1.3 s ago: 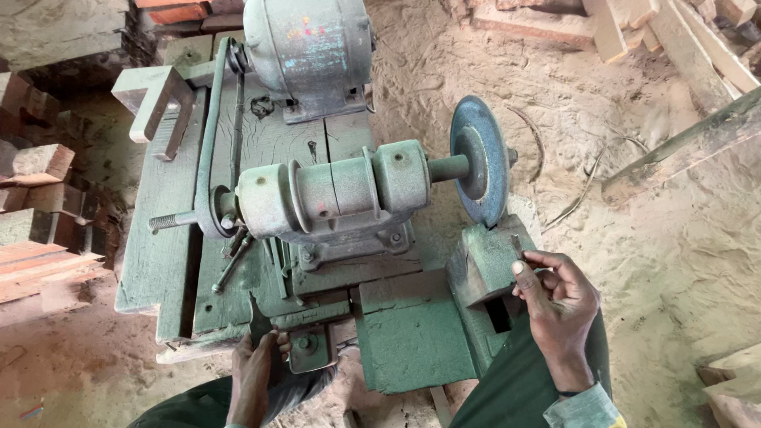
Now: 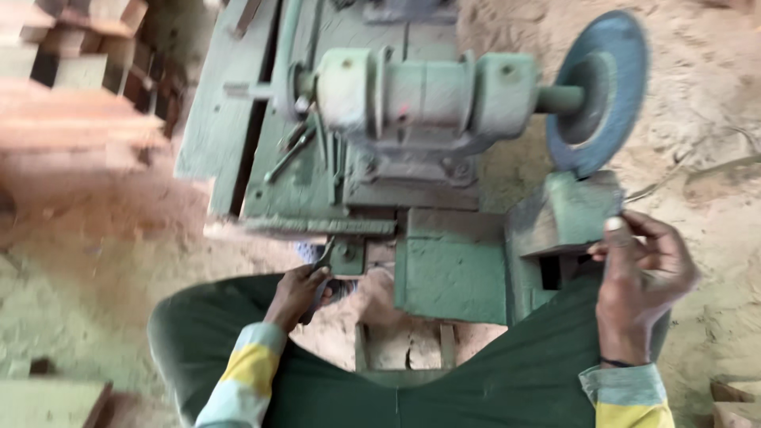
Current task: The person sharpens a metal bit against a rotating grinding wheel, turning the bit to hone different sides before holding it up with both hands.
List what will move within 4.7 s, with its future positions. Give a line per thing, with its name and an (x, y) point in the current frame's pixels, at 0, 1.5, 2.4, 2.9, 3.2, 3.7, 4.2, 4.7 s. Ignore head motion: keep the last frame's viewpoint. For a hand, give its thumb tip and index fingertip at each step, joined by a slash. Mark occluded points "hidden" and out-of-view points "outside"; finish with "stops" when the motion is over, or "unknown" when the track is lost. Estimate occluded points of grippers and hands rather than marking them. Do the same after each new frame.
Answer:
small metal bit: (618, 209) (636, 220) (650, 204) (613, 193) stops
flat metal file: (317, 276) (308, 260) (300, 180) stops
left hand: (325, 269)/(328, 276) (307, 263)/(304, 262) (341, 233)/(333, 219) (362, 224)/(355, 219) stops
right hand: (616, 220)/(619, 219) (630, 234)/(638, 229) (641, 218)/(648, 215) (603, 210)/(616, 204) (603, 206)/(615, 203) stops

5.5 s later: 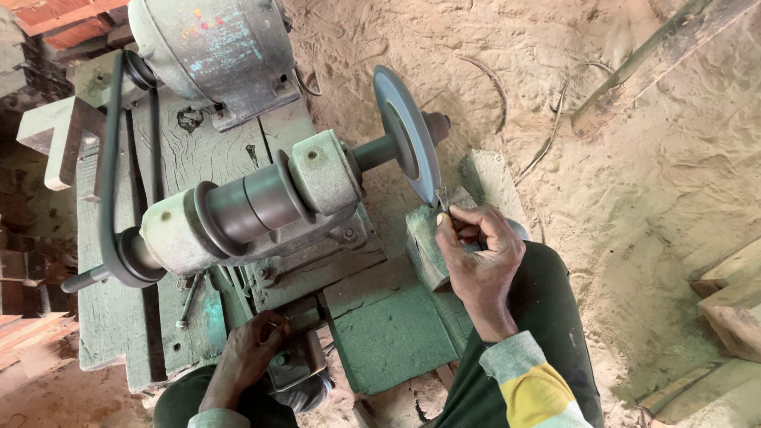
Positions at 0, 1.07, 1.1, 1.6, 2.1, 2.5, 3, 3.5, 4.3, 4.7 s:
small metal bit: (444, 203) (444, 204) (444, 204) (443, 205) (456, 217) (459, 212) (447, 204) stops
right hand: (443, 218)/(449, 215) (442, 219)/(448, 217) (442, 219)/(448, 217) (442, 220)/(448, 217) (459, 228)/(459, 221) (461, 228)/(462, 217) (446, 217)/(451, 214) (436, 218)/(444, 218) stops

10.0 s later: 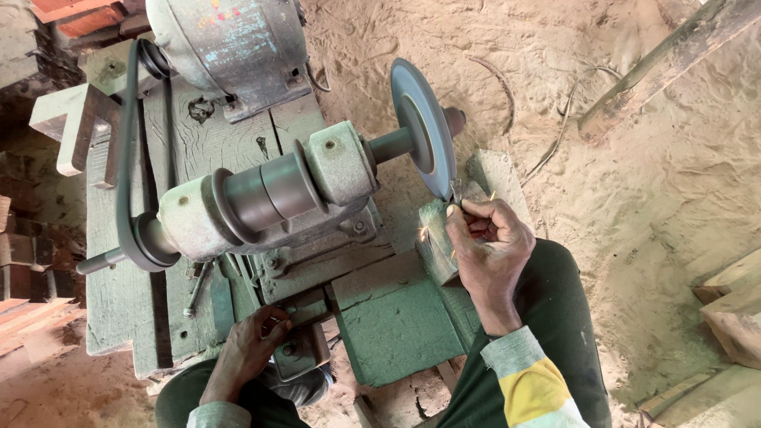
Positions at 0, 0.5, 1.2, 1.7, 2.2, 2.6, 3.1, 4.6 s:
small metal bit: (458, 195) (458, 195) (457, 195) (497, 179) (476, 184) (474, 186) (474, 188) (483, 182)
right hand: (452, 209)/(459, 209) (453, 209)/(459, 208) (452, 209)/(457, 211) (497, 193)/(501, 181) (480, 196)/(482, 184) (480, 198)/(482, 186) (480, 200)/(480, 189) (488, 199)/(487, 186)

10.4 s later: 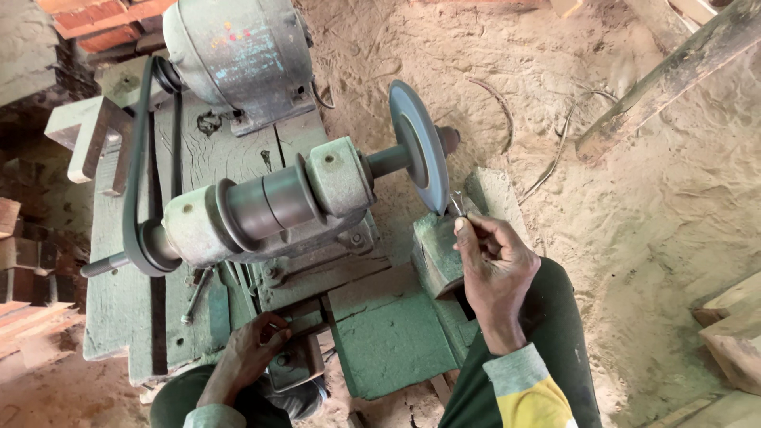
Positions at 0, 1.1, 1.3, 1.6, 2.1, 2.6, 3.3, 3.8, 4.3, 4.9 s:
small metal bit: (459, 207) (469, 198) (476, 192) (467, 195) stops
right hand: (463, 225)/(468, 220) (479, 216)/(473, 208) (484, 209)/(485, 198) (475, 211)/(475, 200) stops

